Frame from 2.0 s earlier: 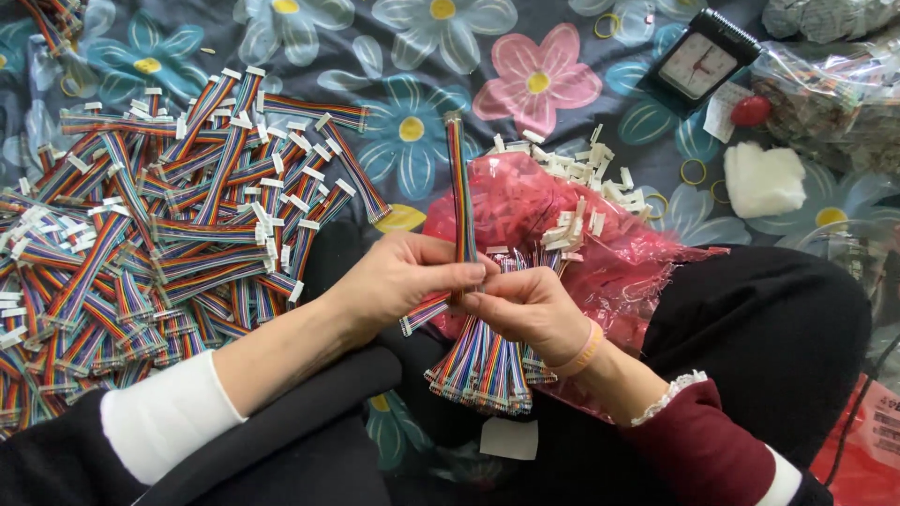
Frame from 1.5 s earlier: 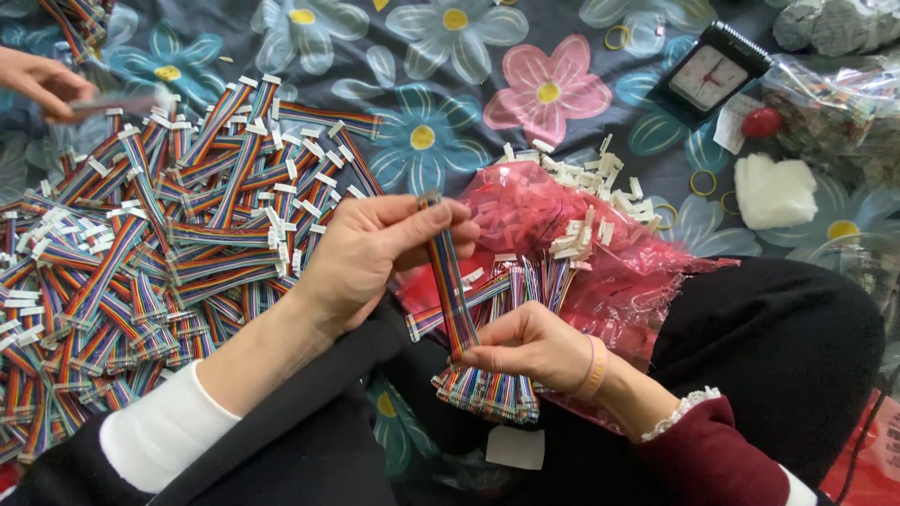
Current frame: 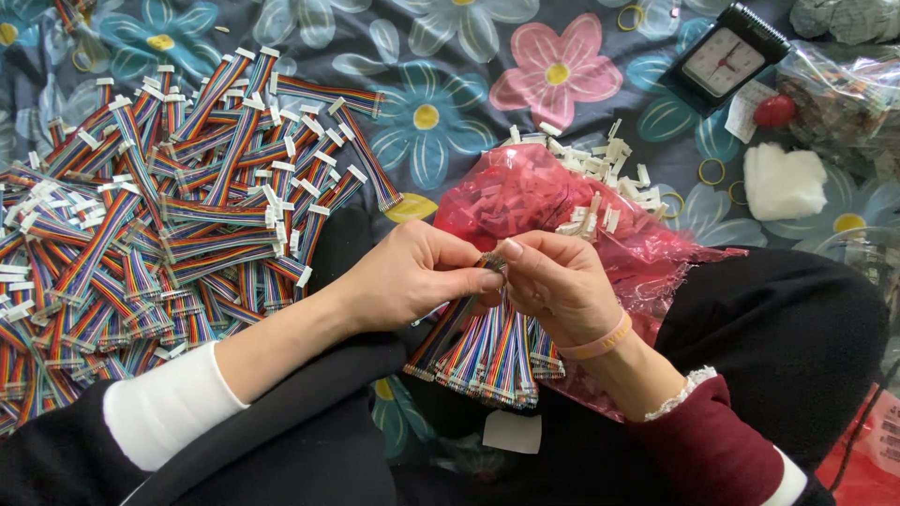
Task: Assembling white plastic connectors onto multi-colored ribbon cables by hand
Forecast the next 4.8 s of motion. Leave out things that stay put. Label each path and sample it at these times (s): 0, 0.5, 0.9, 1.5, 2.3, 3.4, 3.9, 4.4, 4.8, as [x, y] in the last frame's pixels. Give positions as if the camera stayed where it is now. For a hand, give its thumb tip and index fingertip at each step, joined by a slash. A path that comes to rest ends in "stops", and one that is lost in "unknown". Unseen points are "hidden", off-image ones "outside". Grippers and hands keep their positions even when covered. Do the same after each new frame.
rainbow ribbon cable: [456, 315] [451, 320] [452, 323] [450, 329] [435, 226] [436, 268] [425, 296] [413, 298] [412, 300]
white plastic connector: hidden hidden hidden hidden [512, 251] [502, 272] [501, 281] [496, 280] [492, 285]
handful of white plastic connectors: hidden hidden hidden hidden [540, 286] [545, 305] [550, 306] [548, 309] [547, 314]
left hand: [500, 283]/[501, 296] [502, 289]/[503, 303] [499, 287]/[501, 298] [504, 283]/[507, 288] [481, 207]/[469, 240] [466, 297]/[480, 305] [479, 297]/[480, 308] stops
right hand: [508, 245]/[493, 251] [509, 247]/[494, 257] [505, 248]/[488, 249] [489, 256]/[476, 247] [513, 252]/[494, 226] [511, 279]/[501, 268] [508, 277]/[494, 267] [507, 283]/[492, 269] [500, 291]/[489, 278]

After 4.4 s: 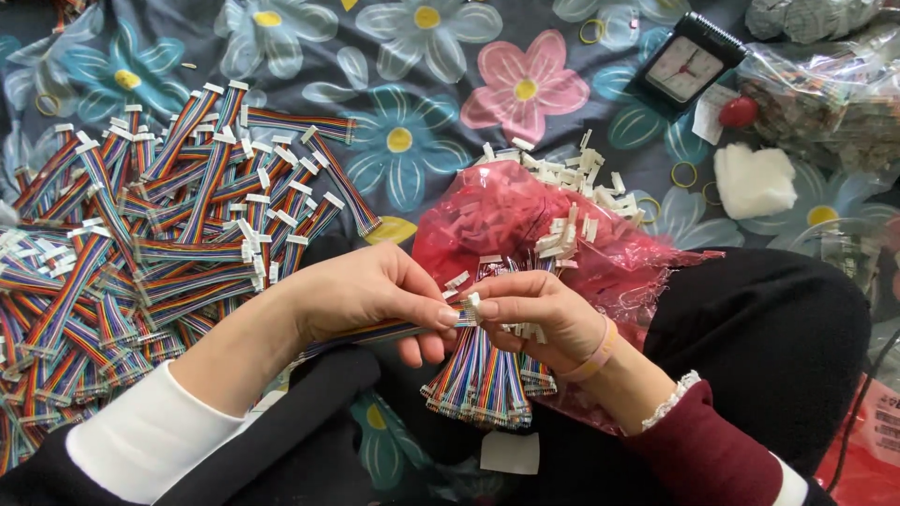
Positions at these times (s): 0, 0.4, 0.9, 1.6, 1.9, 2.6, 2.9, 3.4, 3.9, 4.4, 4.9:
rainbow ribbon cable: [387, 332] [385, 334] [388, 337] [394, 341] [396, 342] [396, 347] [406, 340] [398, 351] [415, 337] stops
white plastic connector: [471, 305] [467, 311] [466, 313] [465, 319] stops
handful of white plastic connectors: [526, 332] [525, 337] [523, 337] [509, 309] [508, 309] stops
right hand: [483, 308]/[467, 295] [476, 317]/[464, 303] [471, 312]/[465, 304] [471, 320]/[466, 310] [469, 318]/[466, 312] [467, 323]/[465, 313] [467, 320]/[464, 312] [469, 325]/[464, 317] [465, 320]/[463, 312] stops

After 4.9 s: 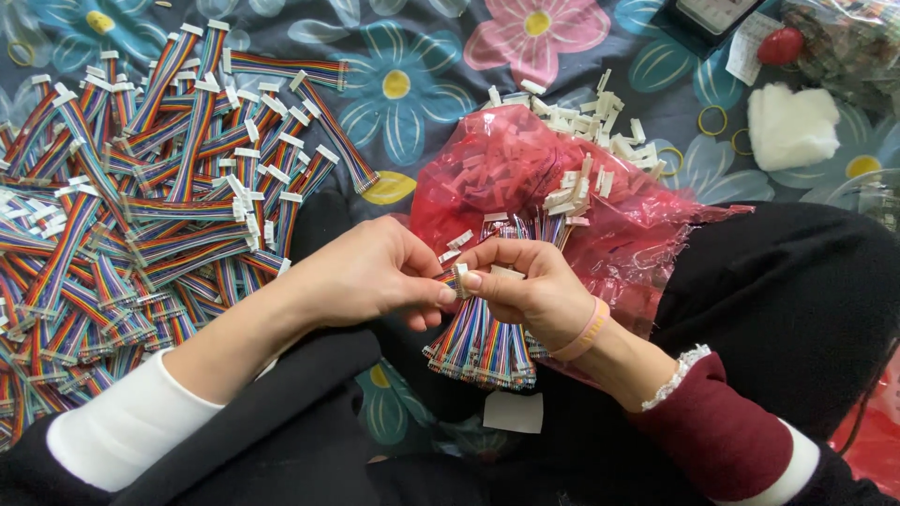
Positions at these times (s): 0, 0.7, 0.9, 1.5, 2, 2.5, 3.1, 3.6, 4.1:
rainbow ribbon cable: [415, 295] [418, 290] [424, 277] [435, 259] [432, 261] [239, 173] stops
rainbow ribbon cable: hidden hidden hidden hidden hidden [454, 261] [441, 221] [489, 228] [428, 202]
white plastic connector: [461, 280] [458, 278] [463, 266] [469, 257] [460, 259] [293, 164] stops
handful of white plastic connectors: [506, 273] [505, 278] [507, 269] [512, 263] [529, 253] [546, 244] [538, 297] [529, 351] hidden
left hand: [449, 299]/[450, 308] [439, 295]/[446, 314] [447, 285]/[451, 308] [448, 267]/[442, 287] [439, 269]/[428, 277] [414, 292]/[404, 278] [448, 220]/[462, 219] [497, 262]/[488, 315] [464, 185]/[463, 213]
right hand: [466, 277]/[465, 272] [452, 282]/[453, 270] [464, 272]/[464, 263] [468, 259]/[469, 249] [461, 260]/[459, 253] [534, 189]/[516, 194] [482, 265]/[434, 253] [484, 315]/[462, 342] [440, 299]/[461, 334]

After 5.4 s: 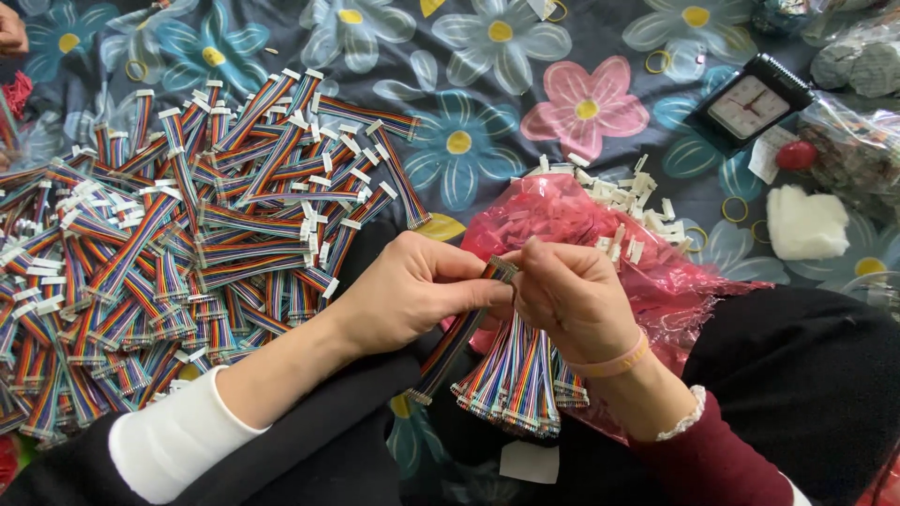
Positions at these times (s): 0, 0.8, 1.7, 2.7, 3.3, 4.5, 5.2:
rainbow ribbon cable: [461, 330] [452, 246] [471, 310] [444, 306] [441, 307] [449, 300] [457, 299]
white plastic connector: hidden [522, 266] [542, 301] [519, 294] [512, 290] stops
handful of white plastic connectors: hidden [545, 290] [550, 336] [562, 330] [556, 324] hidden hidden
left hand: [510, 297]/[506, 304] [503, 218]/[506, 228] [516, 320]/[513, 339] [488, 313]/[483, 326] [492, 309]/[479, 322] [479, 306]/[476, 330] [485, 293]/[481, 318]
right hand: [530, 244]/[503, 252] [525, 268]/[505, 229] [522, 304]/[499, 298] [518, 301]/[503, 291] [512, 296]/[498, 289] [496, 293]/[493, 285] [495, 292]/[492, 285]

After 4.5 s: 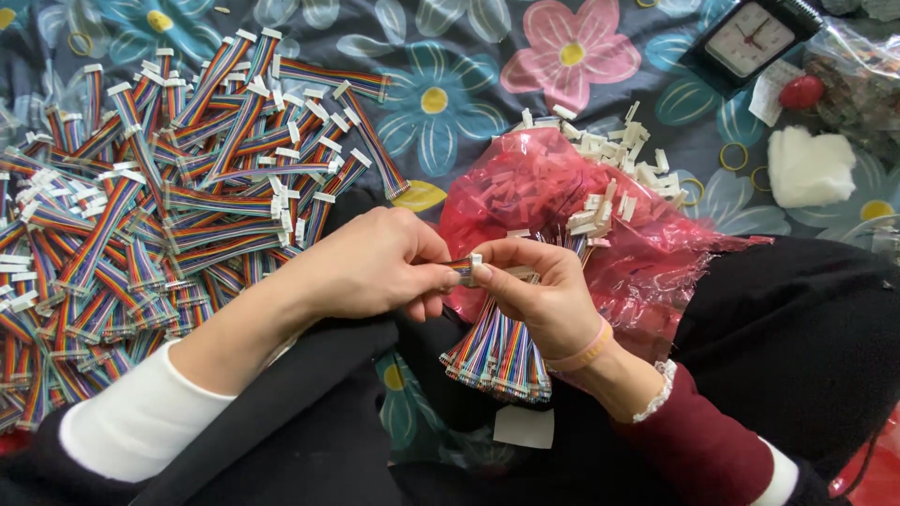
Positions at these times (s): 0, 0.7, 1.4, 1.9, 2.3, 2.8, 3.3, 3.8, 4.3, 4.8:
rainbow ribbon cable: [415, 281] [421, 281] [236, 250] stops
rainbow ribbon cable: hidden hidden hidden hidden [545, 315] [493, 272] [544, 167] [460, 189] [448, 193] [425, 219]
white plastic connector: [475, 267] [473, 268] [368, 263] [301, 260] stops
left hand: [453, 283]/[452, 308] [457, 270]/[456, 296] [414, 271]/[415, 254] [470, 322]/[461, 319] [467, 323]/[455, 323] [468, 263]/[451, 296] [486, 255]/[472, 292] [476, 227]/[461, 241] [479, 202]/[485, 214] [393, 138]/[418, 139]
right hand: [474, 267]/[472, 258] [473, 266]/[471, 258] [524, 340]/[505, 329] [512, 363]/[512, 363] [551, 372]/[537, 376] [511, 252]/[494, 234] [504, 247]/[489, 263] [494, 279]/[478, 305] [469, 283]/[462, 292] [462, 302]/[461, 323]

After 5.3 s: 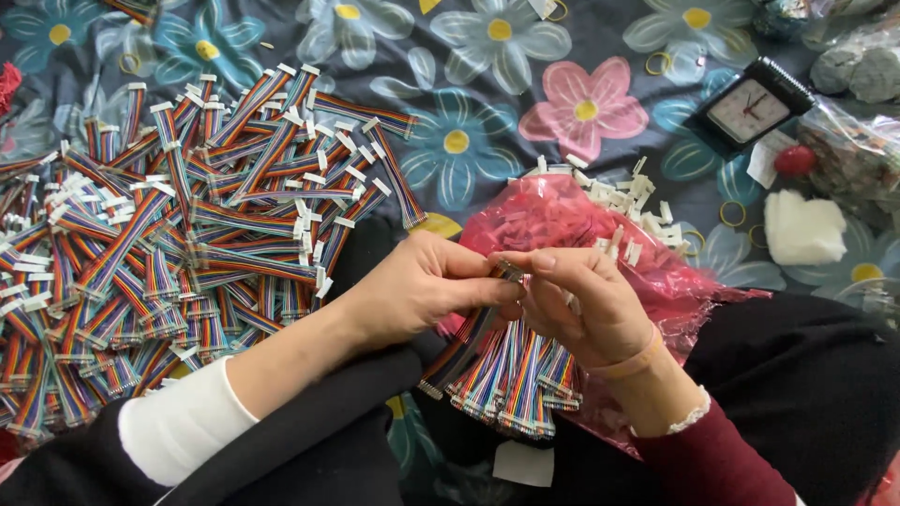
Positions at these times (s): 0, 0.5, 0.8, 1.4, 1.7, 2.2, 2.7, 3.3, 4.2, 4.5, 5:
rainbow ribbon cable: [468, 330] [471, 328] [471, 329] [491, 297] [432, 184] [434, 315] [442, 324] [433, 321] stops
white plastic connector: hidden hidden hidden hidden [541, 259] [502, 280] [498, 294] [506, 300] [503, 308] stops
handful of white plastic connectors: hidden hidden hidden hidden [548, 291] [540, 319] [541, 316] [550, 329] [553, 330] [552, 332] [550, 303]
left hand: [516, 293]/[522, 304] [518, 295]/[517, 300] [516, 300]/[515, 307] [534, 279]/[539, 286] [459, 137]/[472, 137] [501, 313]/[492, 335] [505, 325]/[499, 345] [491, 318]/[488, 338] [489, 320]/[480, 337] stops
right hand: [536, 260]/[500, 260] [528, 252]/[509, 257] [530, 258]/[509, 262] [543, 243]/[519, 249] [549, 257]/[517, 235] [511, 290]/[493, 265] [509, 311]/[496, 293] [519, 307]/[501, 295] [514, 312]/[492, 298] [513, 312]/[493, 299] [507, 309]/[493, 296]

